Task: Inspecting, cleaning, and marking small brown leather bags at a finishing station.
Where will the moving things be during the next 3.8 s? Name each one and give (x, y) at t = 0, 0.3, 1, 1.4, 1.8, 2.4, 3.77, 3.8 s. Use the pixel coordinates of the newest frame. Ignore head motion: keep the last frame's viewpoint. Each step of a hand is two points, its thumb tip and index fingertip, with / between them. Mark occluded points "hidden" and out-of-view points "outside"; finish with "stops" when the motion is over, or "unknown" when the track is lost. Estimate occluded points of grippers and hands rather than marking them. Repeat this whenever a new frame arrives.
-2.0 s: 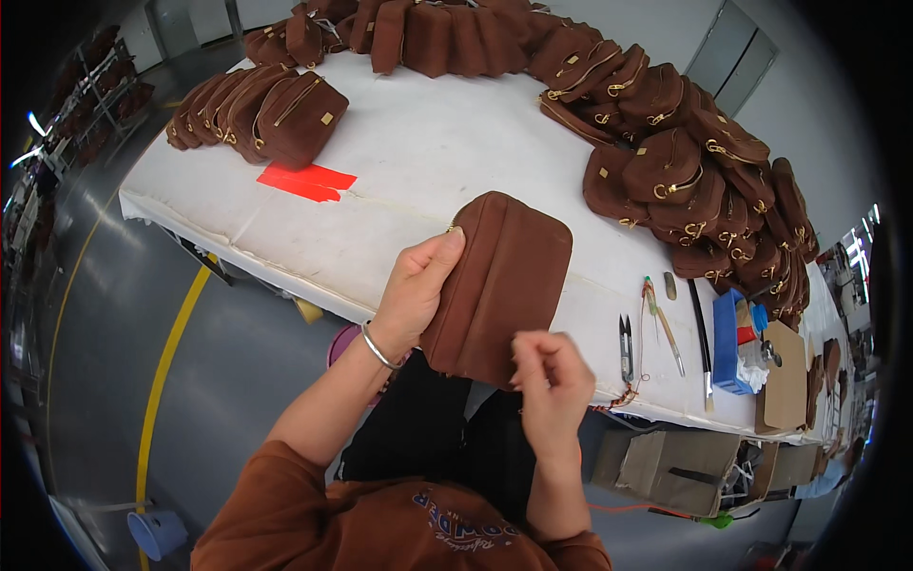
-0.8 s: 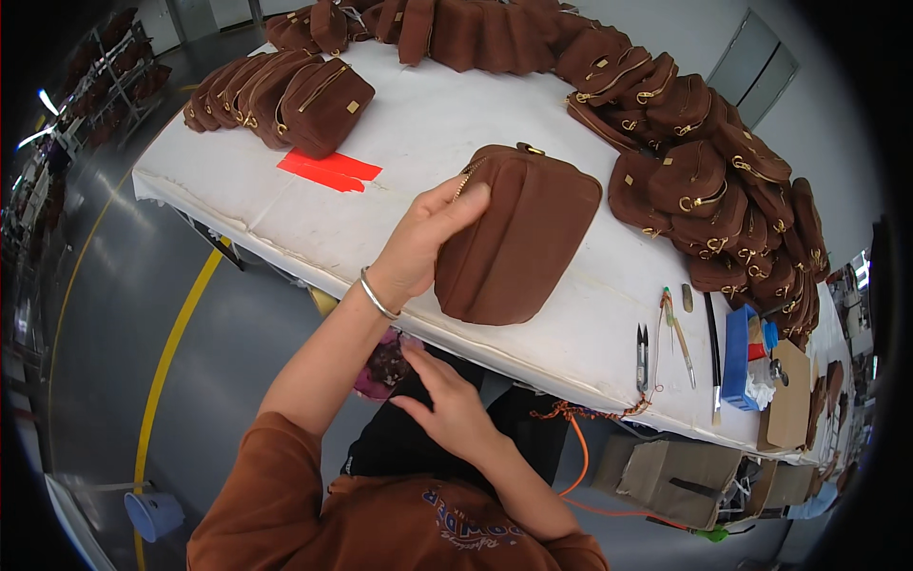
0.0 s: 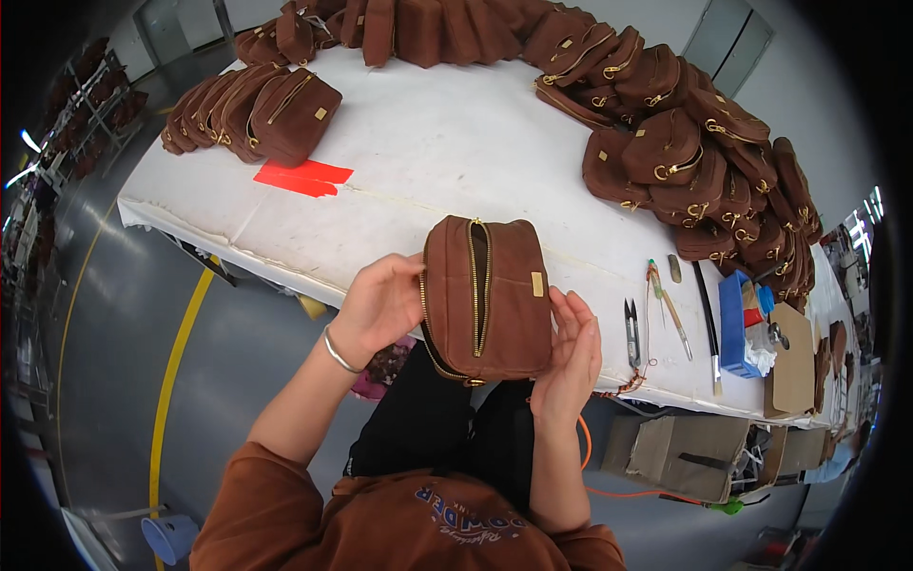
brown leather zip bag: (486, 300) (487, 294) (512, 288) (525, 227) (518, 263) (492, 274) (520, 260) (521, 262)
left hand: (421, 260)/(456, 252) (442, 224)/(472, 226) (454, 239)/(494, 232) (500, 280)/(512, 255) (489, 312)/(507, 295) (476, 357)/(492, 328) (461, 238)/(453, 187) (464, 240)/(455, 189)
right hand: (596, 320)/(569, 294) (603, 327)/(572, 301) (535, 307)/(554, 299) (417, 395)/(422, 380) (600, 299)/(620, 262) (567, 318)/(576, 284) (537, 326)/(607, 265) (538, 323)/(608, 267)

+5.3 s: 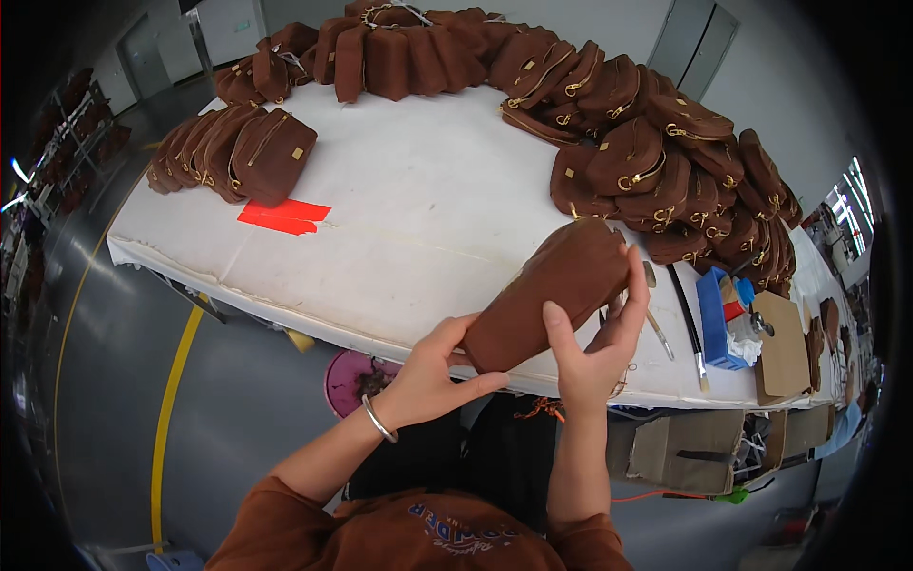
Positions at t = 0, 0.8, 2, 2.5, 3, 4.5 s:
brown leather zip bag: (548, 294) (500, 345) (465, 334) (472, 337) (465, 345) (472, 347)
black thread snips: (609, 341) (609, 341) (610, 327) (534, 330) (461, 323) (474, 309)
left hand: (504, 382)/(493, 314) (486, 321)/(471, 282) (429, 295)/(417, 270) (438, 303)/(434, 272) (415, 301)/(441, 277) (444, 316)/(451, 287)
right hand: (550, 305)/(629, 252) (511, 318)/(523, 284) (609, 328)/(616, 322) (543, 317)/(534, 281) (454, 329)/(446, 293) (462, 337)/(453, 303)

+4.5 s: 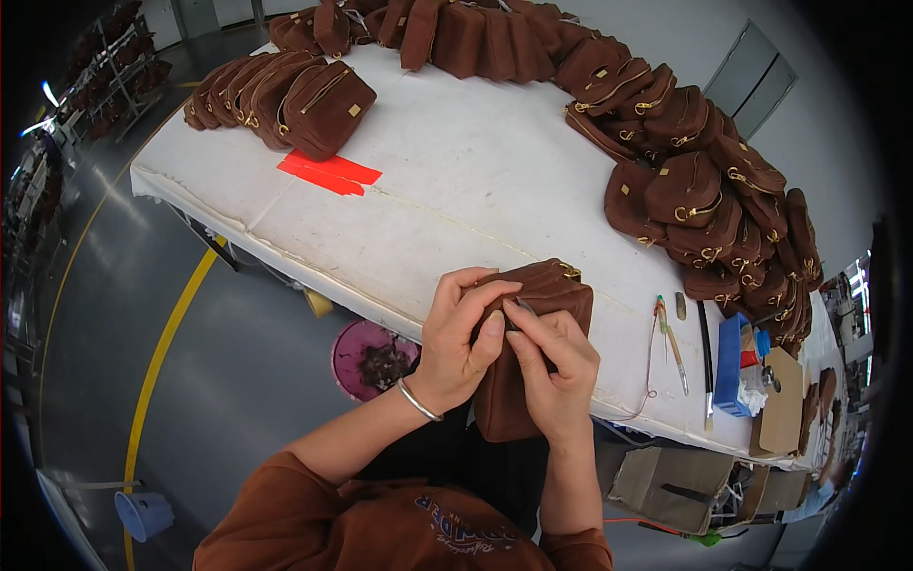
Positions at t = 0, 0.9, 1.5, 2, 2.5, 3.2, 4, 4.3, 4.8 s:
brown leather zip bag: (522, 351) (520, 359) (522, 358) (523, 358) (523, 357) (524, 359) (524, 361) (526, 361) (493, 339)
black thread snips: (528, 311) (561, 329) (545, 340) (546, 317) (560, 321) (553, 349) (565, 336) (567, 338) (617, 328)
left hand: (502, 314)/(510, 284) (509, 322)/(507, 292) (510, 327)/(513, 303) (513, 325)/(514, 300) (515, 325)/(511, 299) (513, 331)/(512, 312) (516, 322)/(509, 304) (520, 315)/(514, 296) (547, 307)/(554, 283)
right hand: (511, 338)/(512, 302) (537, 322)/(546, 288) (526, 340)/(535, 302) (527, 339)/(526, 309) (540, 330)/(542, 299) (530, 351)/(540, 309) (549, 330)/(551, 301) (540, 334)/(555, 292) (590, 328)/(615, 287)

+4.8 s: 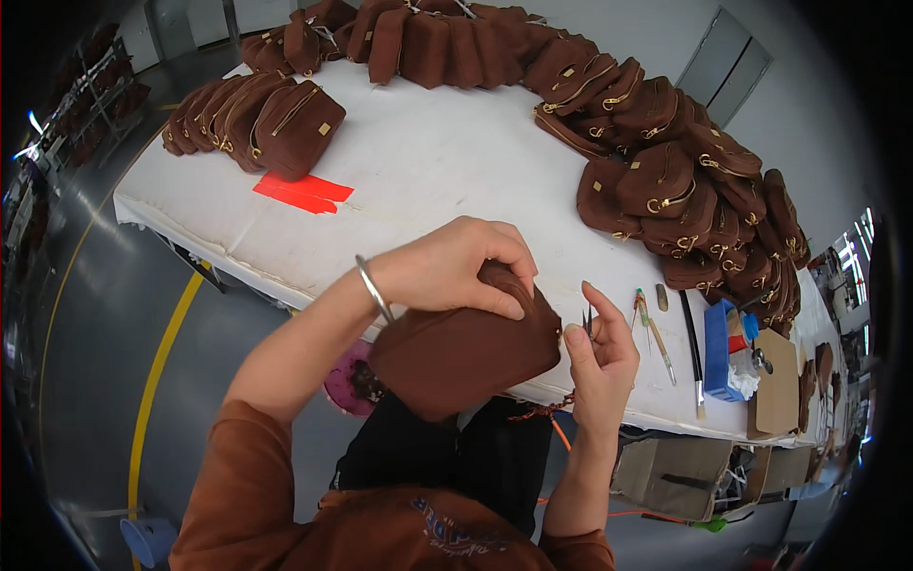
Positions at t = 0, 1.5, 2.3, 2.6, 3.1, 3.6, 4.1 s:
brown leather zip bag: (465, 345) (500, 289) (511, 288) (513, 288) (526, 293) stops
black thread snips: (589, 325) (513, 375) (502, 358) (496, 354) (528, 381) (535, 371) (528, 352)
left hand: (516, 310)/(522, 286) (481, 340)/(491, 324) (484, 334)/(486, 328) (484, 341)/(486, 334) (508, 328)/(509, 319) (508, 313)/(501, 308) (512, 325)/(510, 319)
right hand: (562, 327)/(587, 285) (498, 373)/(520, 342) (494, 368)/(512, 349) (491, 367)/(507, 352) (514, 372)/(528, 359) (520, 369)/(538, 346) (525, 358)/(534, 347)

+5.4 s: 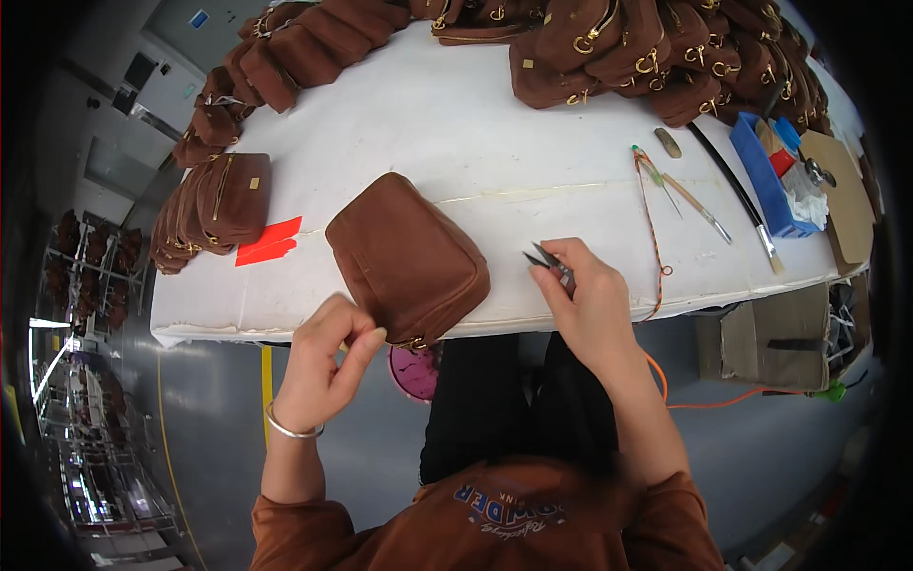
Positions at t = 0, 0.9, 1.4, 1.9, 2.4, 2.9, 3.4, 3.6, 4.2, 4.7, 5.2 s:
brown leather zip bag: (407, 260) (383, 271) (380, 294) (387, 302) (385, 307) (393, 316) (396, 338) (398, 340) (401, 344) stops
black thread snips: (552, 266) (505, 257) (503, 279) (503, 299) (512, 300) (534, 341) (536, 354) (539, 354) (540, 355) (538, 358) (546, 355)
left hand: (379, 340)/(370, 339) (361, 308)/(383, 289) (437, 310)/(453, 283) (459, 313)/(472, 296) (460, 309)/(482, 298) (469, 319)/(473, 300) (490, 336)/(493, 322) (494, 338)/(496, 321) stops
right hand: (539, 271)/(552, 251) (480, 256)/(483, 238) (483, 289)/(464, 257) (497, 287)/(460, 274) (506, 276)/(481, 256) (517, 342)/(521, 336) (519, 355)/(524, 351) (522, 353)/(528, 349) (524, 352)/(536, 356) stops

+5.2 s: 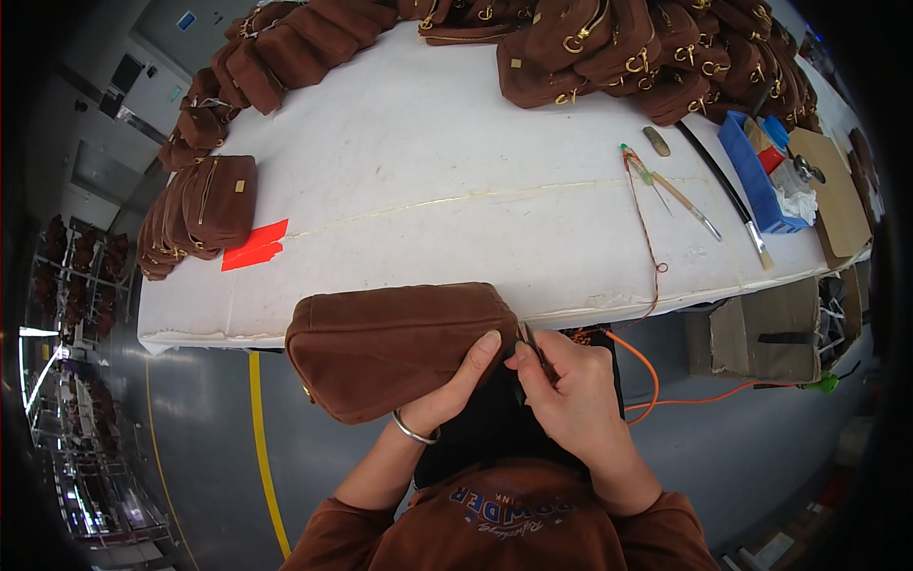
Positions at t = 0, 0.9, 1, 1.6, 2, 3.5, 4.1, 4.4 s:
brown leather zip bag: (398, 347) (400, 349) (400, 349) (400, 350) (401, 348) (391, 330) (388, 322) (383, 326)
black thread snips: (539, 355) (536, 361) (541, 360) (539, 356) (535, 361) (523, 360) (543, 355) (515, 327)
left hand: (493, 339)/(494, 325) (496, 340)/(496, 332) (495, 341)/(497, 331) (496, 342)/(496, 332) (496, 340)/(495, 332) (468, 331)/(467, 309) (424, 345)/(426, 303) (410, 349)/(426, 310)
right hand: (520, 352)/(533, 362) (519, 359)/(521, 363) (521, 354)/(520, 358) (523, 355)/(531, 363) (519, 355)/(515, 362) (507, 359)/(503, 360) (512, 363)/(505, 350) (470, 335)/(466, 319)

